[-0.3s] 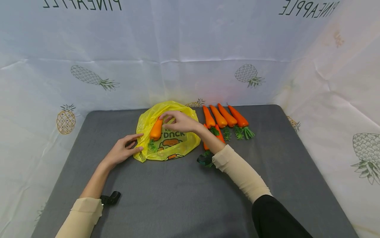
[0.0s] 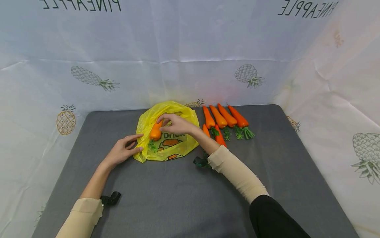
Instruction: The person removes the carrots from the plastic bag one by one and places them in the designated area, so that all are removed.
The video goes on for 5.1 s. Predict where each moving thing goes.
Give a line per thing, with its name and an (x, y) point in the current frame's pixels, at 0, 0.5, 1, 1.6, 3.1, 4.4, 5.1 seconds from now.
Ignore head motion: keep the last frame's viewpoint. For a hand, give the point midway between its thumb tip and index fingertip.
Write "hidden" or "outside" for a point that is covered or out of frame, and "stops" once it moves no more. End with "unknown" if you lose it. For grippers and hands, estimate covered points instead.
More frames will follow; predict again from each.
orange carrot with green leafy top: (156, 130) (156, 131) (157, 131) (160, 129) (169, 134) (209, 127) (227, 134)
right hand: (156, 127) (152, 132) (150, 136) (153, 137) (166, 142) (206, 131) (228, 141)

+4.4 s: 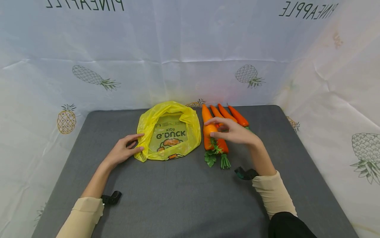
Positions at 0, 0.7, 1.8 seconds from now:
orange carrot with green leafy top: (210, 126) (228, 134) (231, 145)
right hand: (208, 131) (229, 140) (232, 152)

